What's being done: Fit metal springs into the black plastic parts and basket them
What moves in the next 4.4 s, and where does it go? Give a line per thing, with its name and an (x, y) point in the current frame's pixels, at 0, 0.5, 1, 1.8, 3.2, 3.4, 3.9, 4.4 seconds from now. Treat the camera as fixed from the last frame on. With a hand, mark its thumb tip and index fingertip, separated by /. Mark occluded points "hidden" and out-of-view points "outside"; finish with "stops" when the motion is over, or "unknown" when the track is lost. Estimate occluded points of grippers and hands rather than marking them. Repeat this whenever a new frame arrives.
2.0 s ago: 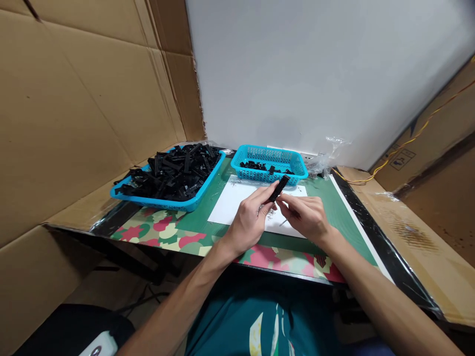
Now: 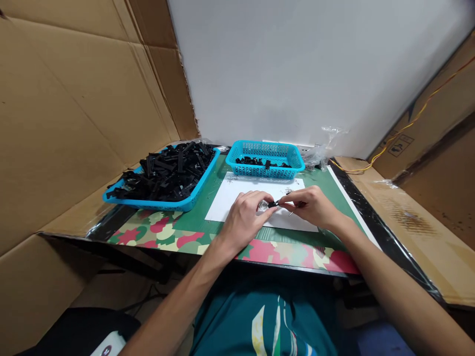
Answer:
black plastic part: (273, 204) (282, 211) (275, 212) (274, 188) hidden hidden hidden hidden
black plastic part: hidden hidden hidden hidden hidden hidden (174, 120) (271, 185)
thin metal pick tool: hidden hidden (284, 188) (320, 163) hidden hidden hidden hidden
left hand: (276, 209)/(275, 204) (277, 218)/(276, 216) (276, 219)/(277, 217) (266, 195)/(267, 188) (185, 160)/(176, 155) (178, 156)/(172, 151) (179, 122)/(189, 118) (281, 180)/(282, 183)
right hand: (283, 203)/(279, 208) (288, 187)/(283, 191) (271, 200)/(277, 204) (310, 168)/(307, 173) (301, 190)/(301, 196) (300, 193)/(300, 197) (298, 204)/(300, 205) (296, 187)/(299, 189)

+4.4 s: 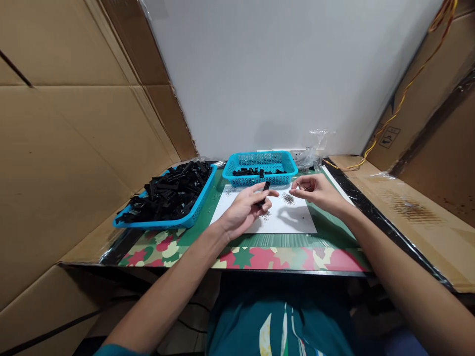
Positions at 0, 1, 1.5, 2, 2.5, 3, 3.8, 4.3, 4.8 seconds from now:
black plastic part: (263, 193) (275, 208) (281, 214) (280, 215) (280, 214) (281, 214) (278, 215) (272, 216) (273, 217)
left hand: (272, 188)/(274, 190) (282, 213)/(282, 216) (285, 220)/(281, 227) (285, 220)/(280, 229) (284, 220)/(281, 228) (285, 219)/(281, 228) (284, 218)/(283, 221) (279, 216)/(284, 212) (279, 217)/(283, 215)
right hand: (287, 192)/(293, 194) (283, 204)/(295, 205) (286, 211)/(294, 211) (287, 209)/(296, 211) (284, 210)/(291, 213) (286, 210)/(292, 214) (290, 200)/(291, 207) (292, 210)/(290, 213) (285, 210)/(286, 213)

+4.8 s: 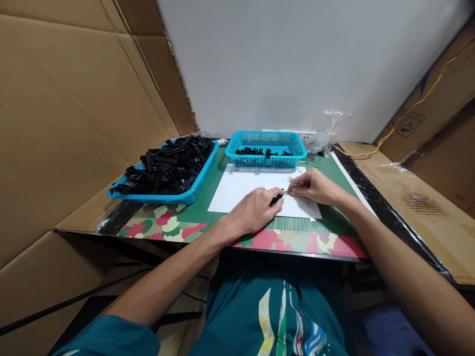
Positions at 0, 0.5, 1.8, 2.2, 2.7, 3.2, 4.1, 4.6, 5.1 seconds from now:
left hand: (283, 200)/(286, 198) (284, 201)/(284, 185) (285, 203)/(281, 203) (285, 202)/(279, 206) (284, 203)/(281, 203) (283, 203)/(280, 205) (285, 202)/(282, 202) (284, 201)/(287, 196) (283, 202)/(288, 197)
right hand: (289, 193)/(289, 196) (291, 190)/(291, 192) (283, 191)/(287, 195) (283, 192)/(288, 195) (283, 191)/(286, 196) (286, 193)/(287, 196) (290, 194)/(284, 194) (290, 173)/(291, 175) (278, 177)/(288, 183)

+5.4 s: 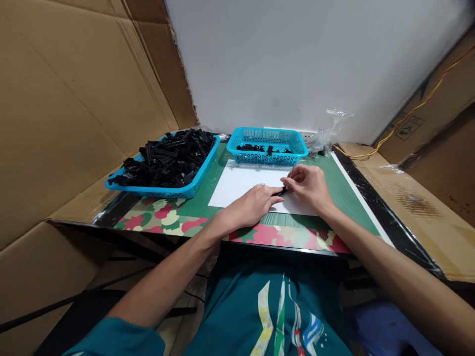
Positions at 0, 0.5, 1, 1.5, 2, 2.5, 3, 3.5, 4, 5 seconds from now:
black plastic part: (281, 192) (248, 172) (251, 175) (257, 163) (260, 170) (261, 170) (262, 172) (273, 152) (272, 152) (276, 156)
thin metal pick tool: hidden hidden hidden hidden hidden hidden hidden (282, 184) (282, 185) (293, 180)
left hand: (283, 198)/(286, 199) (252, 173)/(255, 165) (253, 182)/(257, 183) (263, 162)/(266, 165) (270, 169)/(269, 175) (269, 169)/(269, 176) (272, 172)/(270, 179) (272, 168)/(265, 153) (271, 168)/(267, 151) (272, 163)/(264, 164)
right hand: (278, 177)/(289, 184) (277, 183)/(273, 187) (271, 185)/(271, 189) (271, 180)/(269, 183) (274, 168)/(275, 173) (270, 168)/(271, 174) (274, 170)/(273, 173) (274, 167)/(273, 169) (274, 168)/(272, 169) (274, 171)/(273, 167)

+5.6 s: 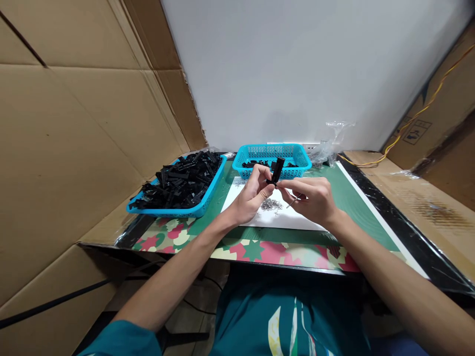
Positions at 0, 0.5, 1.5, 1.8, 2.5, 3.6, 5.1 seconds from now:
black plastic part: (277, 171) (276, 172) (277, 173) (278, 175) (283, 183) (297, 210) (293, 209)
thin metal pick tool: (292, 205) (289, 208) (290, 208) (289, 207) (293, 201) hidden (298, 188)
left hand: (276, 186)/(269, 182) (276, 187)/(269, 181) (275, 188)/(270, 183) (273, 188)/(270, 185) (276, 185)/(273, 188) (292, 215)/(292, 211) (290, 215)/(291, 215)
right hand: (285, 187)/(278, 192) (285, 187)/(279, 193) (285, 188)/(277, 194) (283, 189)/(274, 195) (285, 189)/(279, 194) (303, 198)/(295, 200) (288, 197)/(294, 208)

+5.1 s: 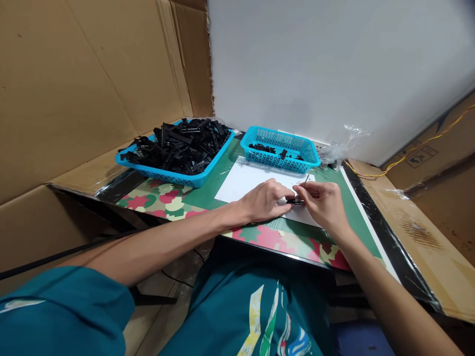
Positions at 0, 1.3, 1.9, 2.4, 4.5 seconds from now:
black plastic part: (295, 200) (267, 140) hidden hidden hidden
thin metal pick tool: (306, 180) hidden hidden hidden (335, 179)
left hand: (290, 204)/(290, 205) (273, 139)/(274, 137) (216, 122)/(219, 121) unknown
right hand: (295, 186)/(296, 199) (318, 176)/(312, 185) (321, 178)/(311, 180) (319, 184)/(309, 185) (316, 177)/(316, 179)

